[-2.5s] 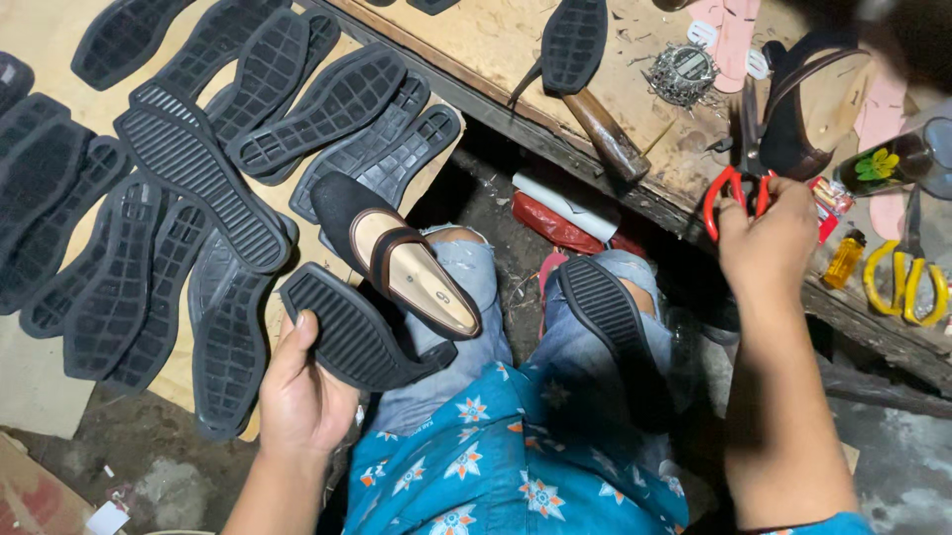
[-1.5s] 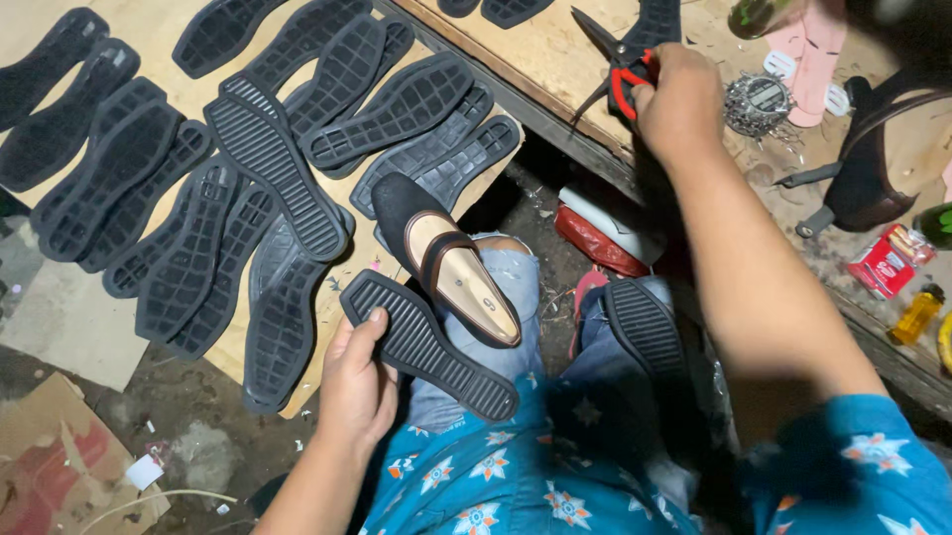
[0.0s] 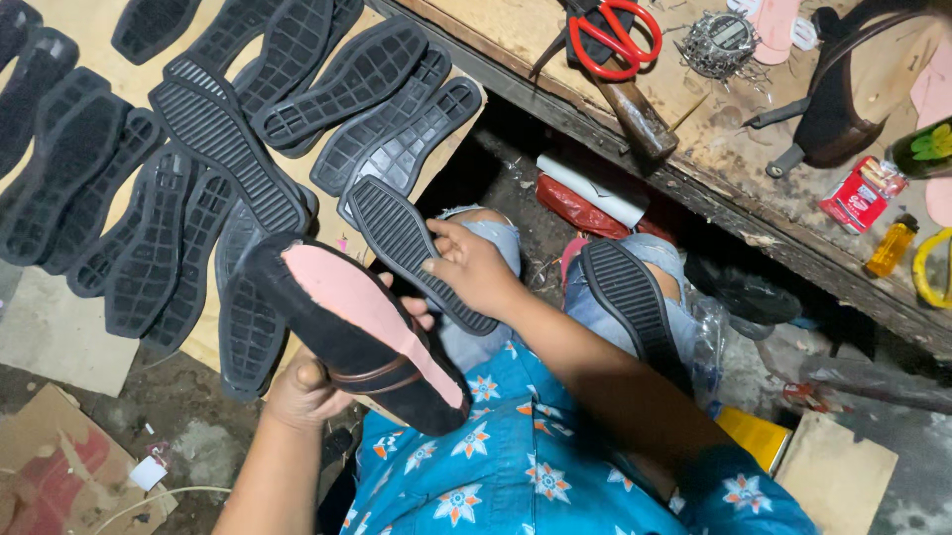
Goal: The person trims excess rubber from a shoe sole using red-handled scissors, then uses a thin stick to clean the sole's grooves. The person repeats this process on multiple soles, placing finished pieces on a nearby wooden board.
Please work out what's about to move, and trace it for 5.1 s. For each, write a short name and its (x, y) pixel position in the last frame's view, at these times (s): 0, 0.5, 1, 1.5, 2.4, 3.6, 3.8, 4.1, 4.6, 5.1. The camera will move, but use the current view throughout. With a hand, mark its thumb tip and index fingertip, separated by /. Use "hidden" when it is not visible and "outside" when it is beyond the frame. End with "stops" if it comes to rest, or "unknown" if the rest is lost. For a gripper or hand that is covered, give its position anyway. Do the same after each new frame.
black ribbed rubber sole: (416, 253) (399, 269) stops
black strap shoe with pink underside: (357, 330) (384, 303) (399, 289) (360, 259) (379, 333) stops
black ribbed rubber sole: (634, 309) (612, 291) (587, 256) (431, 260) (352, 225) (339, 243) (340, 242) (332, 239) (356, 250) (386, 286)
left hand: (305, 375)/(389, 279) (383, 294)/(385, 263) (396, 272)/(345, 239) (379, 274)/(446, 231) (353, 237)/(346, 179) (373, 252)/(368, 222) (377, 254)/(369, 221) (371, 248)/(368, 222) (372, 242)/(367, 221) (331, 238)/(321, 163)
right hand: (412, 258)/(409, 210) (601, 332)/(641, 284) (610, 288)/(579, 284) (494, 295)/(483, 237) (467, 335)/(454, 296) (491, 310)/(503, 282) (494, 312)/(505, 284) (518, 291)/(516, 269) (512, 288)/(495, 255) (486, 337)/(462, 314)

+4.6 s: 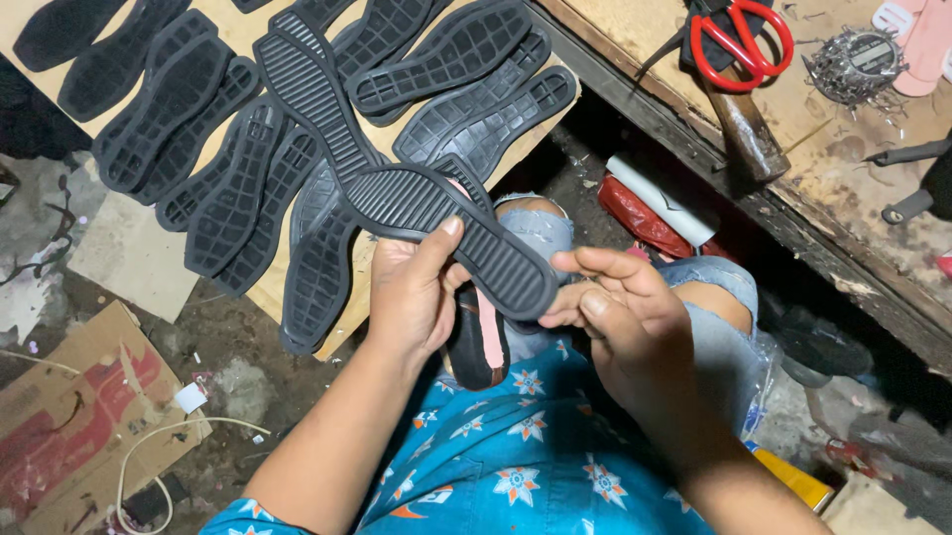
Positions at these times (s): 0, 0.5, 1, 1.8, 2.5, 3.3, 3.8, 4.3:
black strap shoe with pink underside: (476, 320) (476, 320) (476, 320) (476, 320) (452, 297) (437, 274) (431, 293) (412, 285)
black ribbed rubber sole: (451, 235) (483, 273) (485, 281) (485, 281) (481, 269) (475, 279) (466, 291) (449, 267)
left hand: (455, 226)/(452, 203) (425, 218)/(422, 140) (396, 229)/(456, 177) (395, 201)/(418, 166) (451, 255)/(398, 231) (470, 307)/(443, 216) (455, 276)/(424, 219) (391, 207)/(376, 190)
right hand: (588, 296)/(574, 259) (547, 338)/(523, 311) (546, 337)/(530, 310) (549, 360)/(525, 304) (523, 344)/(517, 293) (501, 371)/(527, 282) (501, 386)/(530, 291) (502, 367)/(529, 276)

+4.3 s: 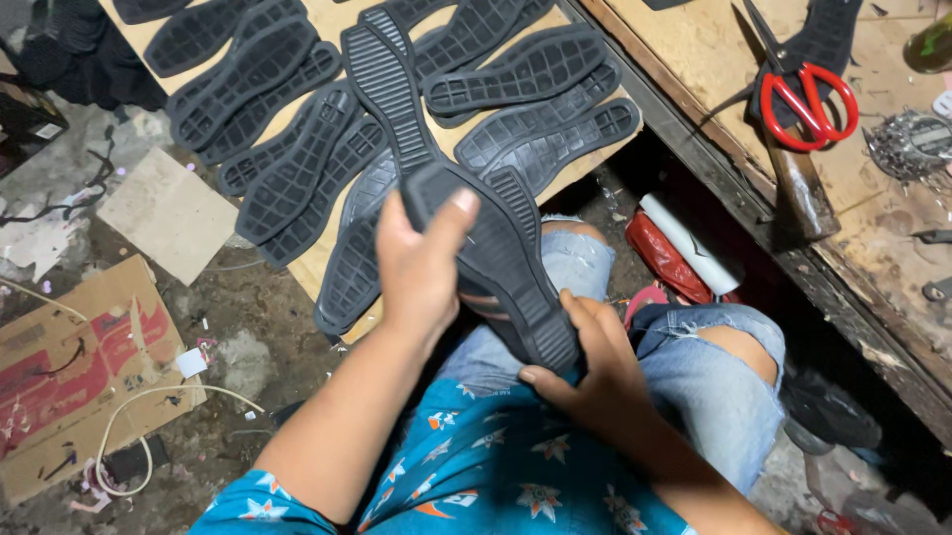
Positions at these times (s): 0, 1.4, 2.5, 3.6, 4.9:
black strap shoe with pink underside: (473, 279) (525, 239) (545, 256) (599, 310) (519, 249)
black ribbed rubber sole: (501, 270) (540, 226) (553, 237) (601, 315) (493, 243)
thin yellow stick: (860, 198) (860, 198) (860, 198) hidden (607, 312)
left hand: (463, 203)/(449, 185) (581, 249)/(538, 211) (599, 302)/(567, 229) (603, 392)/(580, 264) (560, 324)/(556, 273)
right hand: (532, 377)/(573, 293) (593, 344)/(629, 282) (594, 368)/(572, 301) (638, 351)/(665, 319) (612, 379)/(620, 344)

